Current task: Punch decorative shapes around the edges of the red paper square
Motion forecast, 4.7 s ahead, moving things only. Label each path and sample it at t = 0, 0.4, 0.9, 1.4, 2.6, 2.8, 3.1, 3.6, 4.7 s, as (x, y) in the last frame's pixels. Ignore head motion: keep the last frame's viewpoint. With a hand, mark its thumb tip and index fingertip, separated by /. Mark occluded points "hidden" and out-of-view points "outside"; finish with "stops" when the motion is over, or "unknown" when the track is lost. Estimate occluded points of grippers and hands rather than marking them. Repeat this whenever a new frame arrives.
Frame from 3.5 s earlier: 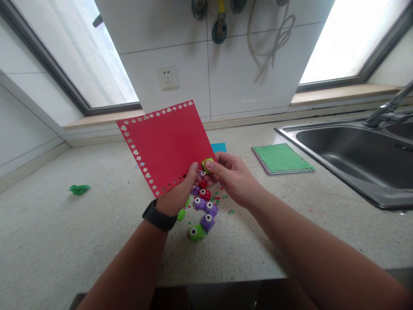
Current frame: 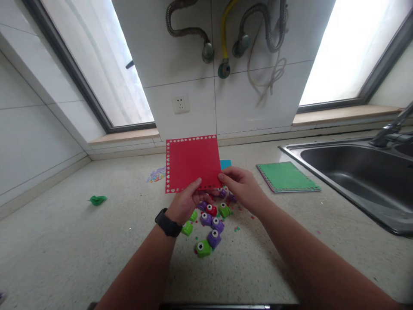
red paper square: (193, 164) (198, 160) (195, 161) (183, 165) (167, 162) (167, 163) (170, 163) (173, 164) (164, 169)
red craft punch: hidden hidden hidden hidden (240, 195) (238, 201) (237, 205) (237, 205) hidden
purple craft punch: (232, 197) (232, 197) (232, 197) (232, 197) (232, 197) (232, 197) (229, 192) (224, 172) (232, 184)
left hand: (201, 177)/(213, 179) (196, 178)/(209, 178) (203, 181)/(213, 184) (203, 178)/(210, 194) (193, 171)/(200, 183) (193, 172)/(199, 183) (194, 172)/(201, 185) (197, 173)/(203, 186) (195, 177)/(201, 192)
right hand: (218, 175)/(218, 179) (222, 171)/(222, 176) (222, 173)/(221, 178) (227, 169)/(224, 174) (241, 200)/(237, 198) (238, 207)/(236, 201) (224, 187)/(230, 187) (220, 178)/(225, 174) (215, 197)/(223, 181)

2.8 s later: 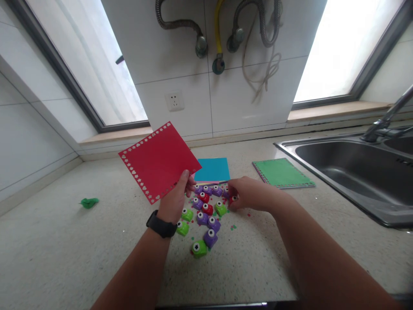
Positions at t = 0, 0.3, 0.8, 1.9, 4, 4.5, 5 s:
purple craft punch: (227, 192) (225, 190) (220, 169) (241, 178) (234, 174) (219, 173) (212, 178)
left hand: (187, 170)/(194, 182) (189, 171)/(196, 184) (191, 172)/(198, 185) (188, 176)/(196, 191) unknown
right hand: (234, 205)/(232, 199) (220, 185)/(225, 185) (215, 176)/(220, 172) (208, 196)/(217, 179) (208, 189)/(213, 174) (210, 176)/(207, 177) (208, 176)/(207, 178)

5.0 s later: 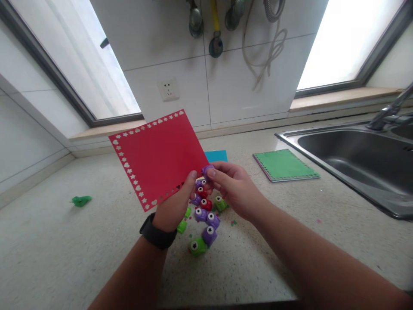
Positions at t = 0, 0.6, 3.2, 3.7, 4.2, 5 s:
red paper square: (159, 158) (161, 158) (160, 160) (161, 161) (167, 157) (175, 153)
purple craft punch: (208, 172) (208, 173) (209, 174) (209, 173) (209, 173) (233, 169)
right hand: (205, 171)/(204, 172) (205, 171)/(204, 174) (205, 170)/(208, 174) (205, 170)/(209, 174) (205, 171)/(209, 175) (228, 171)/(229, 175)

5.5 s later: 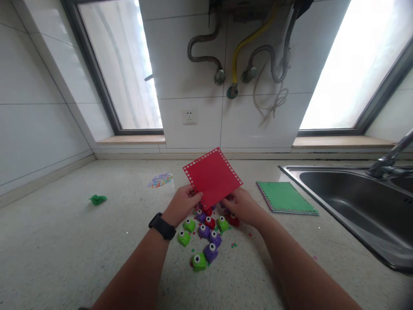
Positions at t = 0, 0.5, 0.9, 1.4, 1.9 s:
red paper square: (213, 177) (214, 174) (222, 168) (224, 165) (214, 173)
purple craft punch: (235, 198) (233, 203) (231, 207) stops
left hand: (205, 194)/(208, 192) (202, 189)/(204, 191) (202, 187)/(204, 192) (204, 187)/(204, 196) (205, 192)/(202, 202)
right hand: (222, 199)/(219, 199) (223, 200)/(217, 190) (233, 180)/(232, 194) (236, 178)/(235, 192) (229, 184)/(232, 196)

